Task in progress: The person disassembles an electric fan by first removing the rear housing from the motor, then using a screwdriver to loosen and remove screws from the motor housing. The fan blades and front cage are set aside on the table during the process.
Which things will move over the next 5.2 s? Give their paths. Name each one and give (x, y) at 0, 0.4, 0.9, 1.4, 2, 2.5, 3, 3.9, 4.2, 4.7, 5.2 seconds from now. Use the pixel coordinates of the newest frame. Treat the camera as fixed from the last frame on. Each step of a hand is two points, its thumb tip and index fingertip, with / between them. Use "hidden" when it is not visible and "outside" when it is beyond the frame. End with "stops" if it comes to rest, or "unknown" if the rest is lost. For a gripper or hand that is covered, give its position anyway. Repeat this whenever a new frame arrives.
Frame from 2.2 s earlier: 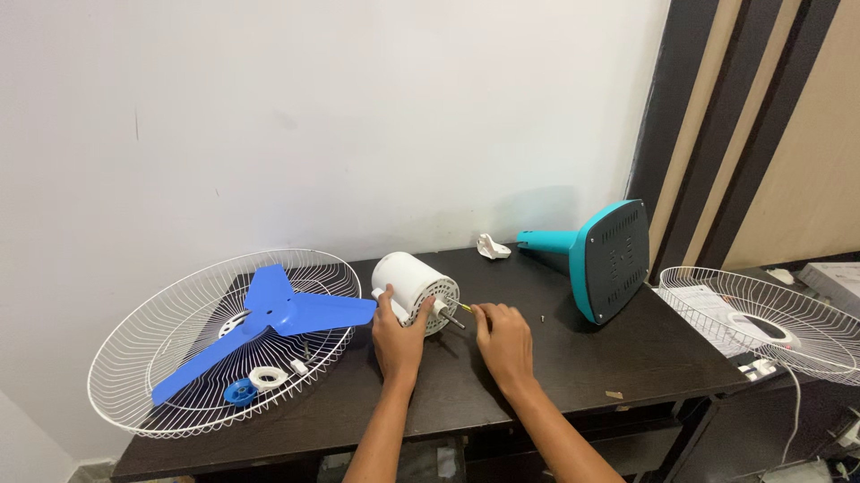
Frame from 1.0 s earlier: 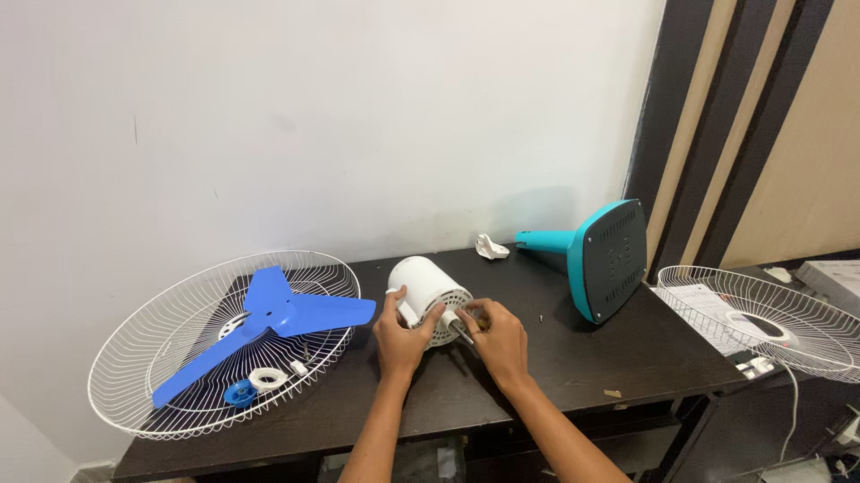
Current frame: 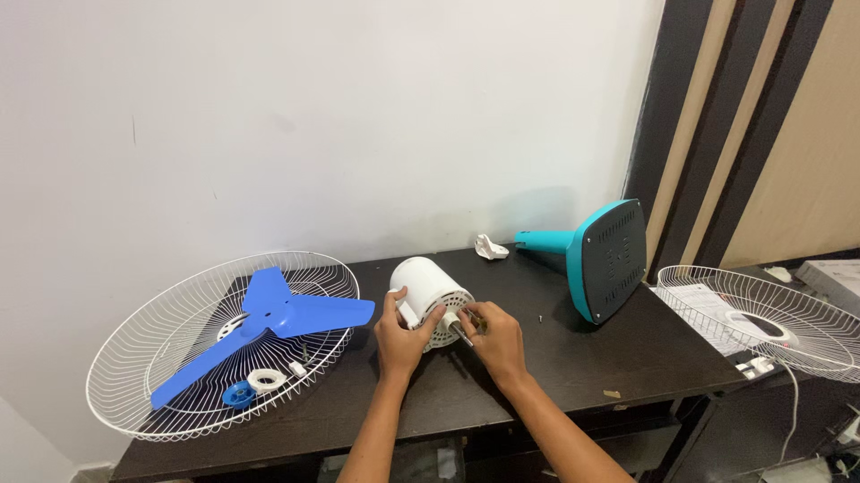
left hand: (442, 307)/(409, 289) (445, 308)/(408, 290) (446, 307)/(395, 285) (447, 308)/(401, 288) (430, 300)/(392, 294) (436, 302)/(395, 294) (437, 304)/(396, 292) stops
right hand: (458, 315)/(466, 307) (460, 314)/(466, 307) (481, 319)/(489, 307) (482, 318)/(487, 308) (469, 314)/(471, 310) (472, 317)/(474, 313) (473, 319)/(474, 314) (484, 333)/(471, 316) (480, 328)/(477, 306) (476, 326)/(477, 320) (478, 317)/(482, 316)

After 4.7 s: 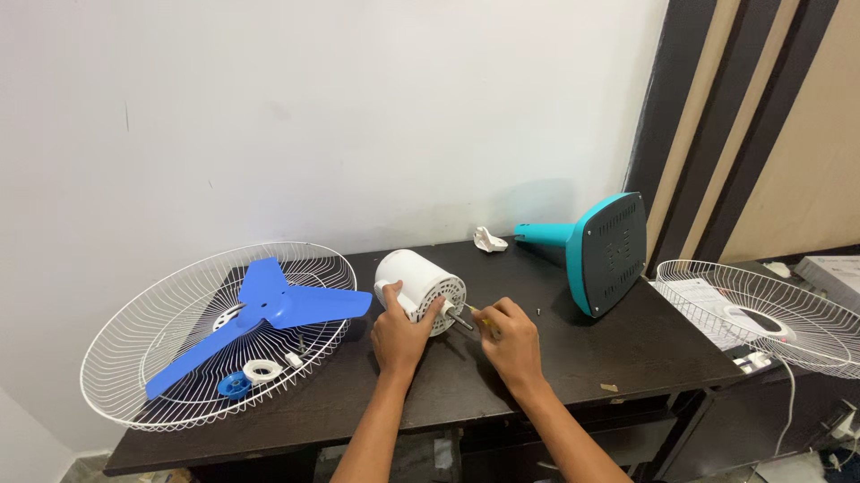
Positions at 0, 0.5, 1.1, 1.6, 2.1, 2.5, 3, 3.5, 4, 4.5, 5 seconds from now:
yellow-handled screwdriver: (481, 318) (486, 317) (485, 317) (486, 317) (485, 314) (493, 315) (480, 302) (478, 303) (475, 304) (471, 305) (525, 311)
right hand: (475, 320)/(476, 314) (477, 311)/(481, 310) (481, 309)/(485, 318) (480, 318)/(482, 309) (475, 314)/(481, 311) (475, 312)/(485, 305) (453, 300)/(458, 300) (454, 302)/(456, 294) (453, 303)/(456, 299) (450, 301)/(454, 300) (515, 318)/(517, 316)

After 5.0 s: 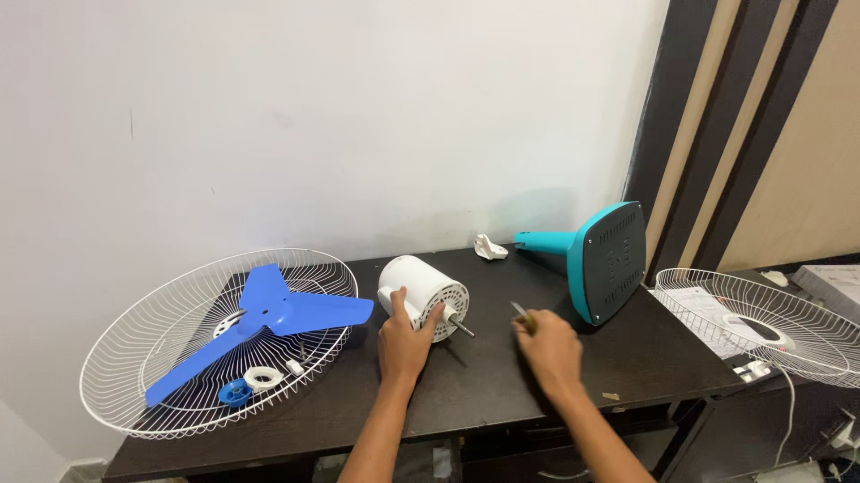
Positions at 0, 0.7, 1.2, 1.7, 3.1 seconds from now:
yellow-handled screwdriver: (527, 318) (554, 319) (500, 319) (473, 316) (484, 312)
left hand: (442, 305)/(405, 290) (437, 306)/(411, 287) (431, 303)/(404, 285) (412, 294)/(396, 291) (443, 313)/(427, 332)
right hand: (517, 325)/(519, 323) (548, 323)/(554, 322) (497, 328)/(505, 314) (460, 314)/(467, 308) (468, 310)/(476, 281)

